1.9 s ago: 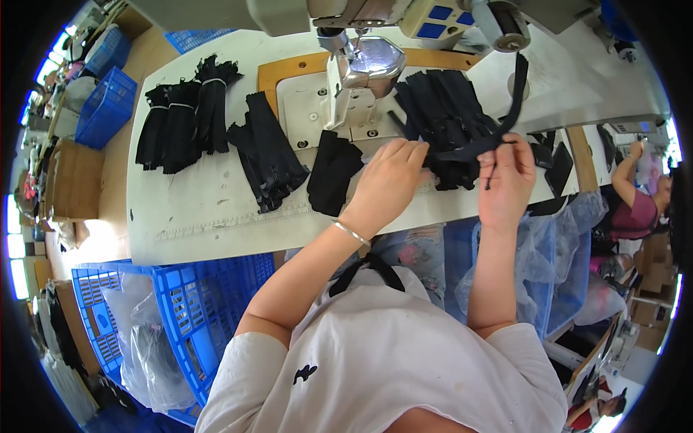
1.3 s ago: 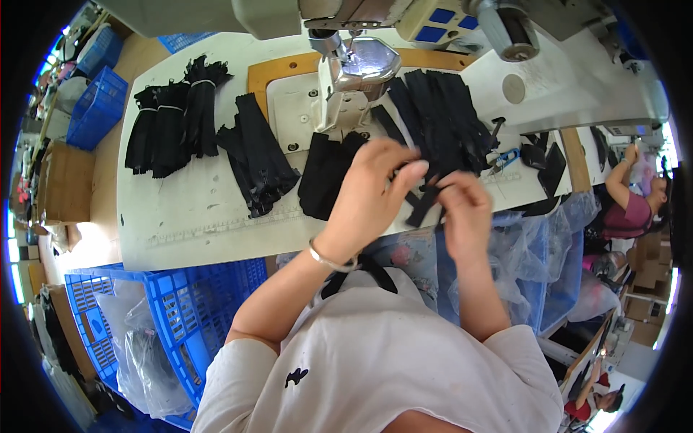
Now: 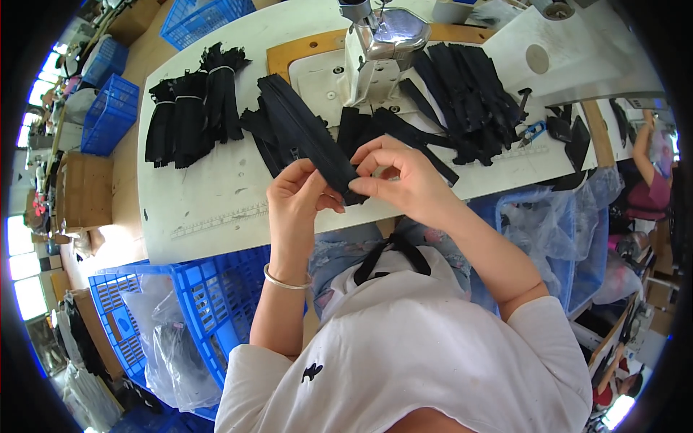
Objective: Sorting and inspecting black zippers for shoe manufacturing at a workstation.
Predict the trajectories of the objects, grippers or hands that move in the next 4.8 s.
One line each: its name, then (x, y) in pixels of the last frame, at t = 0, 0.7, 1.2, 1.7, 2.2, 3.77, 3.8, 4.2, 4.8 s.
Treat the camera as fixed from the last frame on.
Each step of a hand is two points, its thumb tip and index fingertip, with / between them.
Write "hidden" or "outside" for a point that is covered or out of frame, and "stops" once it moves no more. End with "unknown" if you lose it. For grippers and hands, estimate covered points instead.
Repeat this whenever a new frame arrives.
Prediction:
black zipper: (311, 135) (322, 131) (331, 140) (332, 137) (337, 120) (364, 70) (363, 70) (368, 51) (326, 26)
left hand: (321, 166)/(330, 168) (352, 165)/(344, 188) (352, 162)/(353, 167) (359, 163)/(354, 171) (349, 131)/(345, 146) (361, 74)/(356, 102) (361, 75)/(356, 104) (357, 42)/(355, 66) (317, 5)/(332, 20)
right hand: (359, 188)/(361, 180) (365, 174)/(374, 178) (374, 167)/(376, 177) (372, 177)/(374, 187) (375, 167)/(374, 173) (386, 114)/(383, 125) (385, 116)/(383, 130) (386, 73)/(383, 91) (451, 135)/(448, 129)

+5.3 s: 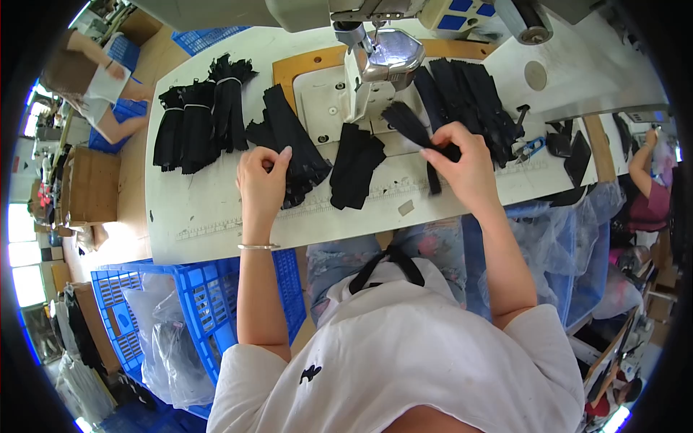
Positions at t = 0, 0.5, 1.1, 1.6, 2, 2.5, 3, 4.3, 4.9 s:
black zipper: (422, 135) (506, 117) (383, 182) (415, 168) (394, 171) (337, 165) (340, 155) (371, 95) (373, 90)
black fabric strip: hidden hidden hidden (346, 154) (317, 169) hidden hidden hidden hidden
left hand: (287, 152)/(279, 161) (432, 167)/(454, 134) (374, 159)/(368, 169) (353, 192)/(341, 181) (341, 184)/(341, 182) (336, 178)/(350, 185) (359, 178)/(352, 199) (361, 86)/(361, 109) (361, 85)/(359, 109)
right hand: (427, 153)/(439, 142) (493, 127)/(510, 109) (414, 234)/(408, 229) (426, 215)/(424, 205) (416, 216)/(414, 212) (365, 195)/(364, 194) (372, 190)/(373, 198) (385, 155)/(390, 160) (385, 133)/(387, 142)

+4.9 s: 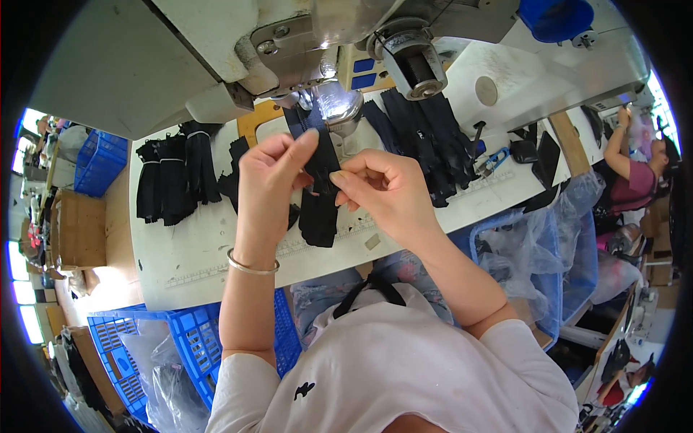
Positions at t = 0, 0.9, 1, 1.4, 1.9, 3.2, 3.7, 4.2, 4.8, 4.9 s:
black zipper: (316, 146) (297, 116) (293, 115) (283, 107) (203, 165) (257, 187) stops
black zipper: hidden hidden hidden hidden (402, 153) (390, 245) (343, 234) (376, 214) (316, 209) (317, 210)
left hand: (309, 137)/(311, 161) (282, 94)/(291, 103) (283, 90)/(290, 102) (275, 91)/(280, 98) (209, 185)/(215, 205) (388, 229)/(391, 224) (334, 217)/(329, 212) (322, 227)/(313, 223) (309, 225)/(320, 225) (311, 224)/(324, 227)
right hand: (336, 181)/(340, 188) (328, 142)/(331, 150) (347, 164)/(347, 170) (459, 167)/(452, 166) (414, 175)/(422, 172) (390, 257)/(386, 249) (372, 277)/(368, 272) (395, 256)/(392, 242) (338, 243)/(339, 237) (338, 241)/(339, 239)

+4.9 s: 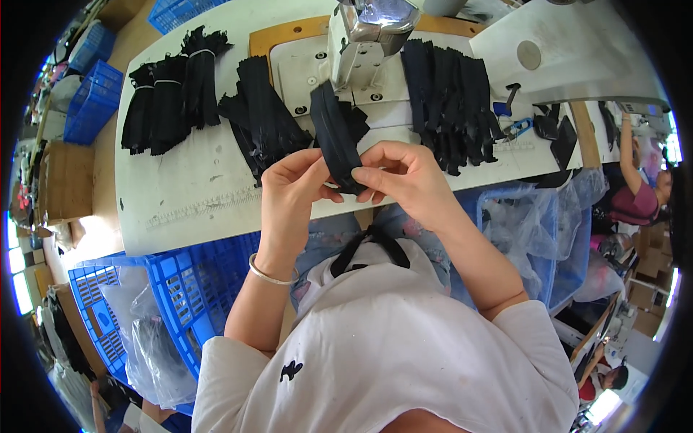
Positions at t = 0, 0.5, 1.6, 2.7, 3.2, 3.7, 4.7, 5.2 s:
black zipper: (336, 137) (332, 125) (335, 82) (352, 53) (354, 46) (329, 29) (261, 109) (261, 109)
left hand: (327, 152)/(340, 159) (353, 151)/(340, 175) (334, 93)/(335, 114) (349, 61)/(342, 89) (341, 34)/(342, 66) (313, 3)/(321, 15) (394, 129)/(376, 86) (449, 102)/(447, 87)
right hand: (357, 175)/(357, 173) (370, 162)/(370, 167) (368, 162)/(372, 167) (366, 111)/(371, 118) (369, 79)/(371, 95) (405, 122)/(399, 133) (457, 76)/(462, 76) (508, 58)/(507, 45)

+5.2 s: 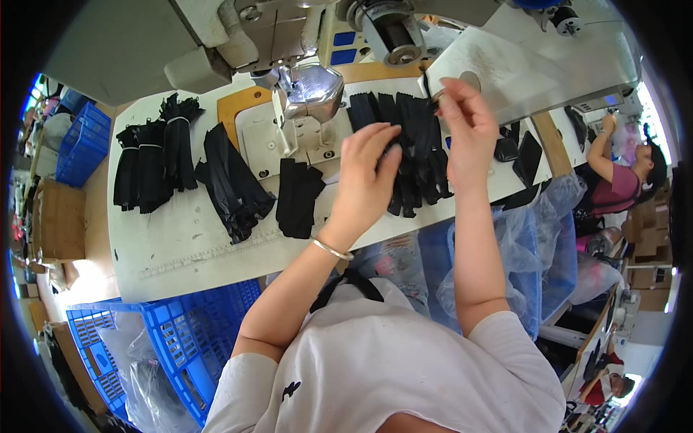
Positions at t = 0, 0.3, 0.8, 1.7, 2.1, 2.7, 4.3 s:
black zipper: (435, 100) (378, 148) (354, 179) (331, 205) (292, 190) (284, 180) (294, 133)
left hand: (394, 150)/(393, 136) (388, 154)/(384, 184) (325, 207)/(314, 207) (295, 209)/(291, 209) (286, 209)/(302, 215) (308, 203)/(298, 226) (290, 126)/(287, 153)
right hand: (445, 97)/(444, 84) (396, 186)/(398, 167) (386, 232)/(382, 220) (353, 231)/(353, 224) (314, 220)/(318, 217) (318, 217)/(324, 226) (309, 170)/(314, 181)

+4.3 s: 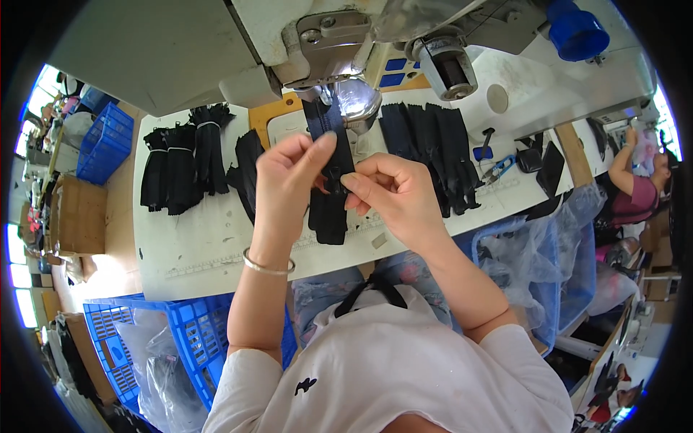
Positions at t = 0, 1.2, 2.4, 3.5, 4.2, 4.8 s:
black zipper: (331, 146) (301, 105) (262, 180) stops
black zipper: hidden hidden (467, 116) (370, 230) (313, 186) (312, 186)
left hand: (326, 138)/(323, 164) (287, 81)/(296, 103) (434, 179)/(440, 152) (318, 207)/(318, 207) (329, 208)/(329, 224) (337, 210)/(324, 230)
right hand: (345, 182)/(349, 191) (456, 175)/(446, 177) (473, 128)/(473, 124) (388, 247)/(388, 240) (346, 224)/(351, 225) (350, 221)/(351, 229)

